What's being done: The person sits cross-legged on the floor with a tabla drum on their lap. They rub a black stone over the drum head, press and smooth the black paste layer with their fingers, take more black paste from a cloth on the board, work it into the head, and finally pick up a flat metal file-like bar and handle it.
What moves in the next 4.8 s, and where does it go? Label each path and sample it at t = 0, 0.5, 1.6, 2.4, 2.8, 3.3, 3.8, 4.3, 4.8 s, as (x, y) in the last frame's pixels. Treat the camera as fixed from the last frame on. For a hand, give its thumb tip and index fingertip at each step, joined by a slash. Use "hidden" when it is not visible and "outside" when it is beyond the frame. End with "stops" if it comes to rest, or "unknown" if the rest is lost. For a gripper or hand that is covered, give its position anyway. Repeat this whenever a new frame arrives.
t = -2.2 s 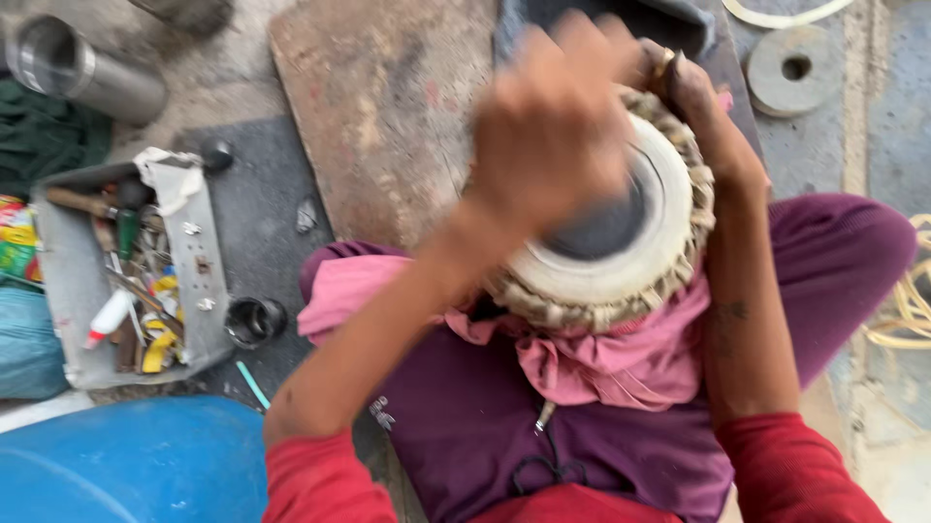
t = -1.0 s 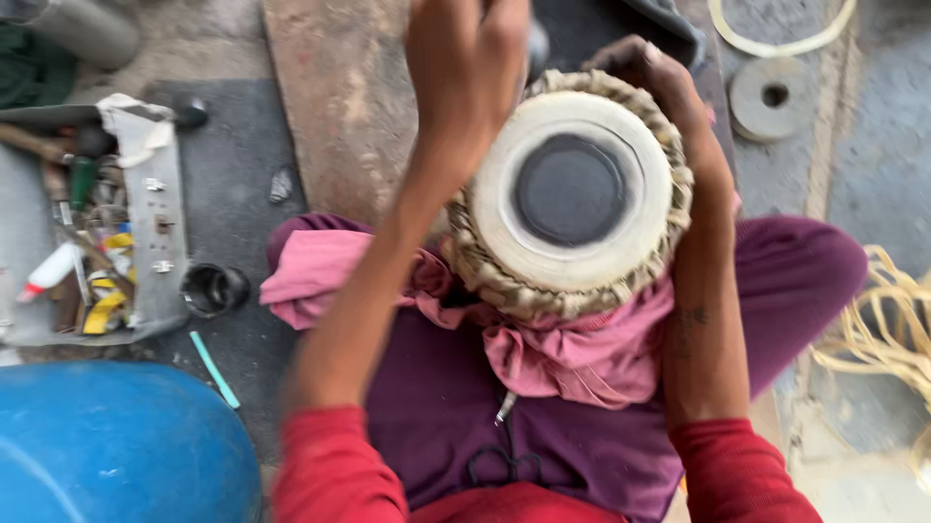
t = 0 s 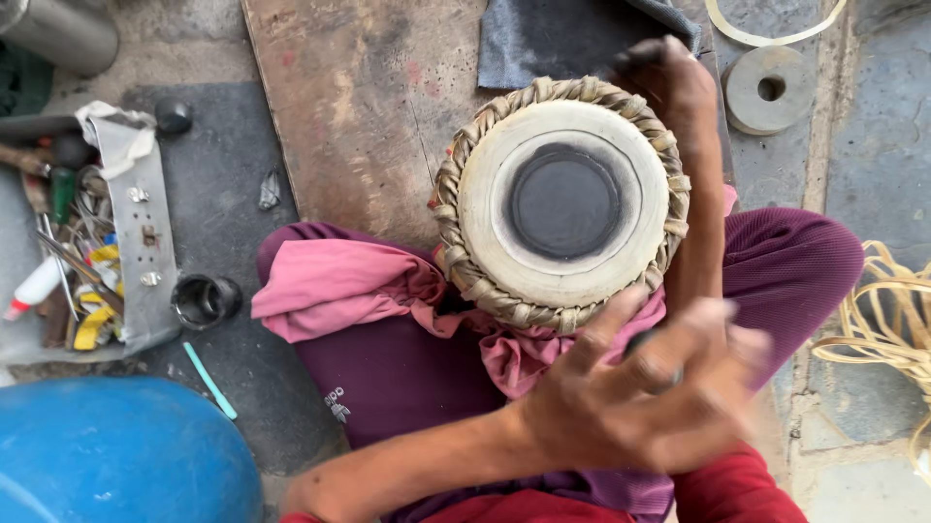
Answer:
black oval polishing stone: (650, 357) hidden (559, 430) (495, 327) (499, 292) (530, 269) (584, 251) (471, 292) (607, 224)
tabla drum: (563, 203) (567, 194) (551, 199) (551, 199) (556, 194) (566, 190) (560, 191) (544, 200) (544, 200)
left hand: (719, 345)/(707, 325) (602, 409)/(610, 385) (540, 439)/(581, 411) (485, 349)/(514, 282) (411, 237)/(521, 239) (460, 192)/(562, 229) (552, 256)/(585, 195) (425, 285)/(491, 260) (598, 303)/(543, 239)
right hand: (688, 49)/(643, 67) (692, 54)/(663, 74) (594, 295)/(590, 230) (657, 196)/(721, 139) (608, 74)/(583, 66) (619, 69)/(592, 68) (618, 68)/(595, 67) (717, 118)/(725, 78) (691, 230)/(630, 172)

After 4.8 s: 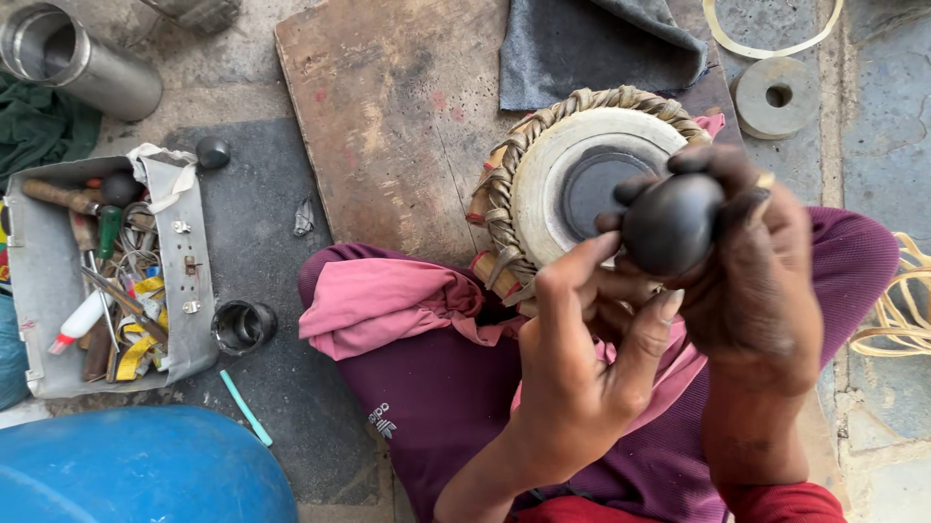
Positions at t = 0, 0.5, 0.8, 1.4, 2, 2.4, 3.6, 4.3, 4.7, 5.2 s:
black oval polishing stone: (672, 225) (702, 318) (686, 334) (689, 381) (694, 240) hidden hidden hidden hidden hidden
tabla drum: (604, 203) (604, 203) (604, 203) (604, 203) (604, 203) (610, 215) (616, 225) (616, 211) (610, 226) (609, 226)
left hand: (674, 300)/(612, 240) (650, 350)/(653, 379) (664, 340)/(678, 367) (672, 405)/(665, 333) (547, 248)/(542, 249) (552, 171)/(533, 117) (509, 161)/(506, 125) (508, 153)/(512, 120) (508, 154)/(510, 128) (501, 153)/(492, 119)
right hand: (767, 225)/(690, 176) (760, 240)/(621, 250) (767, 256)/(641, 215) (678, 377)/(640, 319) (871, 201)/(708, 207) (600, 153)/(583, 139) (597, 133)/(602, 114) (570, 214)/(573, 199) (571, 169)/(581, 158) (590, 108)/(601, 105)

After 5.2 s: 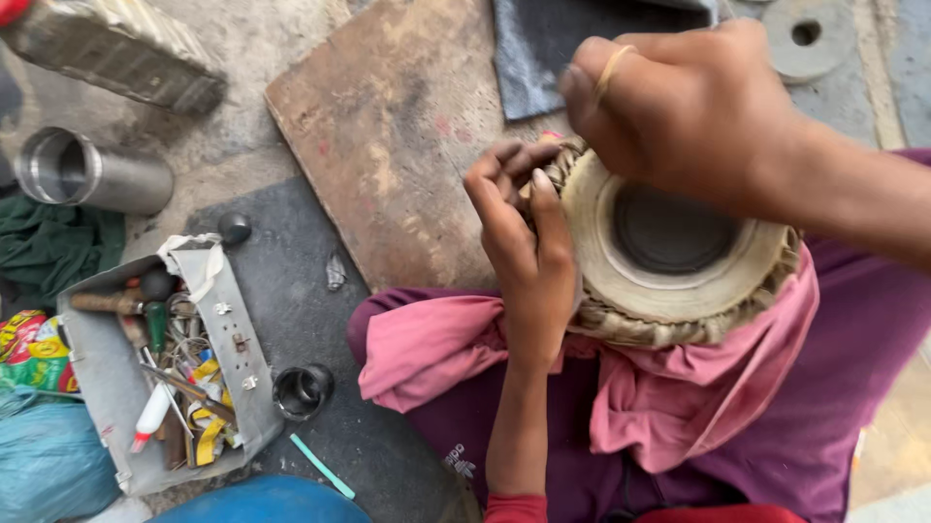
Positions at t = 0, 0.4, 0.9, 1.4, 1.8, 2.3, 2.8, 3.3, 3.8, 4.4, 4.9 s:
black oval polishing stone: hidden hidden hidden hidden hidden (586, 83) (556, 236) (585, 197) (617, 153) (629, 179) (638, 199)
tabla drum: (675, 230) (672, 213) (672, 213) (672, 216) (669, 215) (664, 222) (663, 212) stops
left hand: (539, 177)/(521, 142) (535, 188)/(533, 139) (531, 187)/(529, 139) (534, 163)/(518, 129) (525, 173)/(518, 127) (660, 231)/(562, 168) (583, 199)/(564, 195) (671, 166)/(652, 183) (672, 151)/(649, 188) (677, 162)/(658, 193) (638, 132)/(619, 154)
right hand: (618, 103)/(629, 96) (578, 265)/(588, 254) (568, 259)/(584, 250) (581, 156)/(604, 156) (578, 133)/(606, 141) (598, 24)/(590, 82) (888, 247)/(865, 252) (874, 378)/(874, 403) (824, 421)/(830, 399) (812, 434)/(826, 398) (800, 429)/(829, 389)

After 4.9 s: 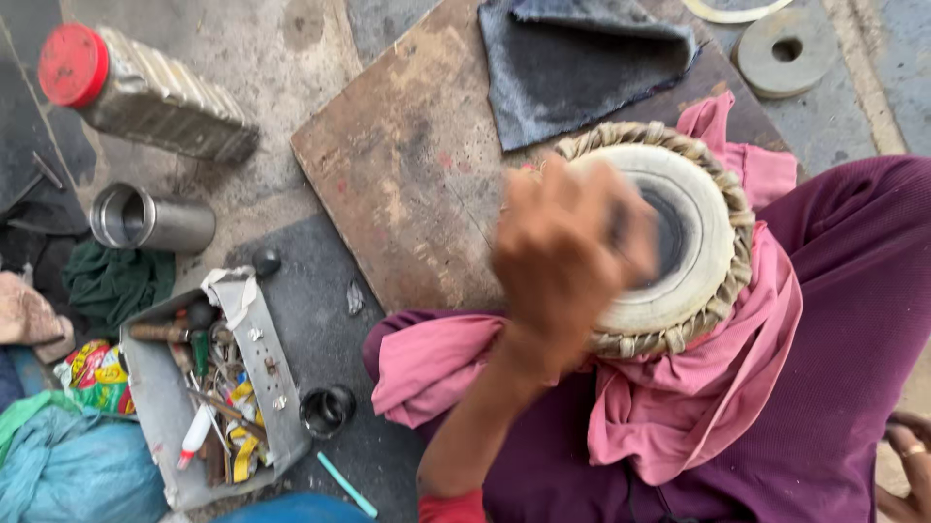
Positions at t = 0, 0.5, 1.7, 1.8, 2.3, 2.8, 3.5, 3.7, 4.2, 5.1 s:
black oval polishing stone: (611, 228) hidden (577, 180) hidden hidden hidden hidden hidden hidden hidden
left hand: (605, 169)/(591, 189) (669, 190)/(654, 202) (612, 147)/(593, 164) (624, 147)/(600, 155) (700, 178)/(679, 199) (645, 131)/(631, 146) (703, 197)/(683, 207) (677, 196)/(660, 188) (703, 205)/(674, 211) (708, 192)/(680, 214)
right hand: (836, 452)/(863, 410) (852, 420)/(843, 401) (867, 430)/(880, 418) (863, 437)/(875, 418) (855, 447)/(839, 405) (825, 459)/(834, 420) (853, 430)/(875, 409) (850, 423)/(873, 405) (846, 385)/(875, 370) (755, 236)/(774, 188)

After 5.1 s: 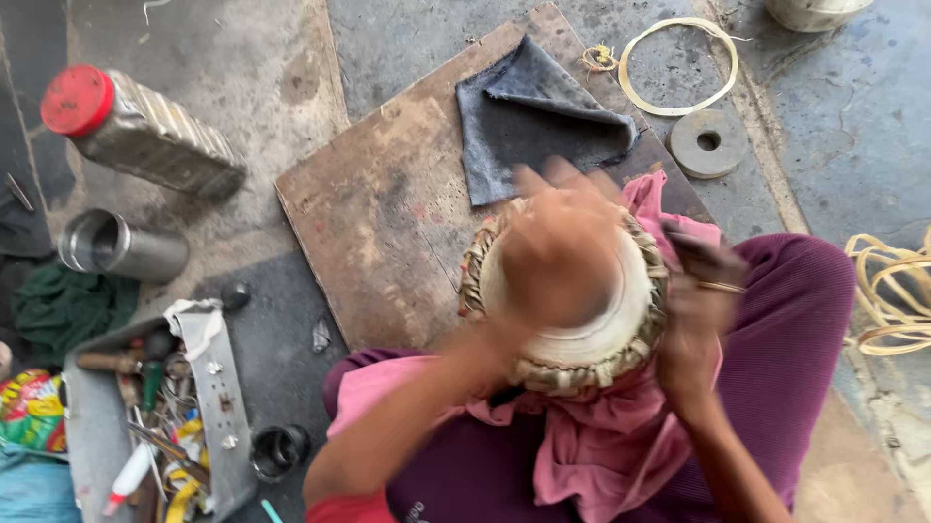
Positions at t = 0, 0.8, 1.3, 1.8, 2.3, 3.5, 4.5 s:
tabla drum: (564, 291) (514, 273) (524, 260) (527, 263) (531, 261) (532, 267) (541, 267)
left hand: (635, 252)/(613, 269) (540, 169)/(530, 165) (600, 187)/(592, 187) (571, 152)/(554, 146) (527, 121)/(509, 112) (560, 178)/(545, 186) (512, 141)/(506, 150)
right hand: (684, 294)/(696, 254) (617, 230)/(608, 193) (630, 219)/(623, 199) (635, 216)/(623, 201) (646, 227)/(641, 203) (632, 232)/(635, 210) (649, 236)/(649, 216)

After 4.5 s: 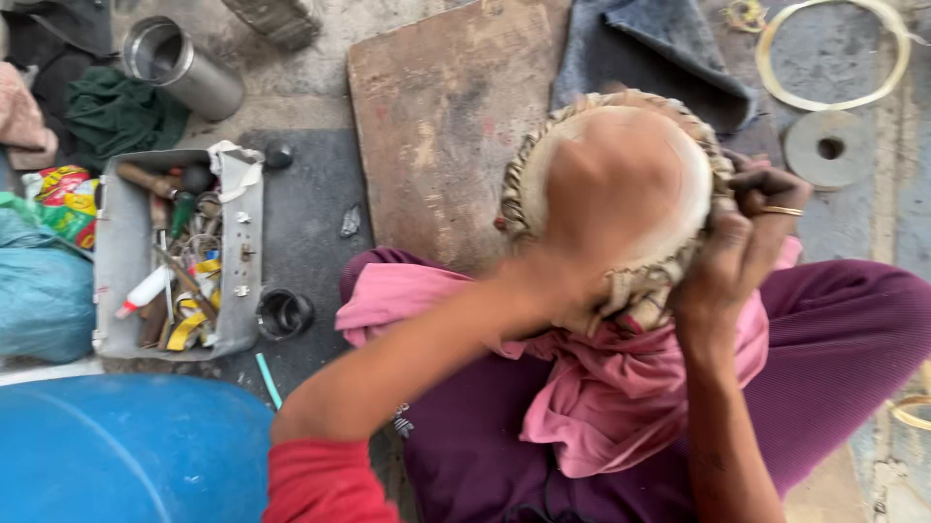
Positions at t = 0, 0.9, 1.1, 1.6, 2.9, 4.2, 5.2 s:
tabla drum: (617, 203) (623, 206) (620, 198) (621, 196) (612, 188) (634, 241) (637, 229)
left hand: (628, 62)/(616, 72) (614, 94)/(613, 99) (663, 165)/(659, 161) (615, 58)/(602, 75) (591, 84)/(586, 84) (682, 87)/(669, 66) (746, 163)/(739, 149)
right hand: (731, 217)/(743, 195) (735, 213)/(749, 179) (743, 199)/(754, 174) (743, 194)/(754, 164) (724, 194)/(730, 160) (724, 288)/(744, 288) (727, 287)/(777, 268)

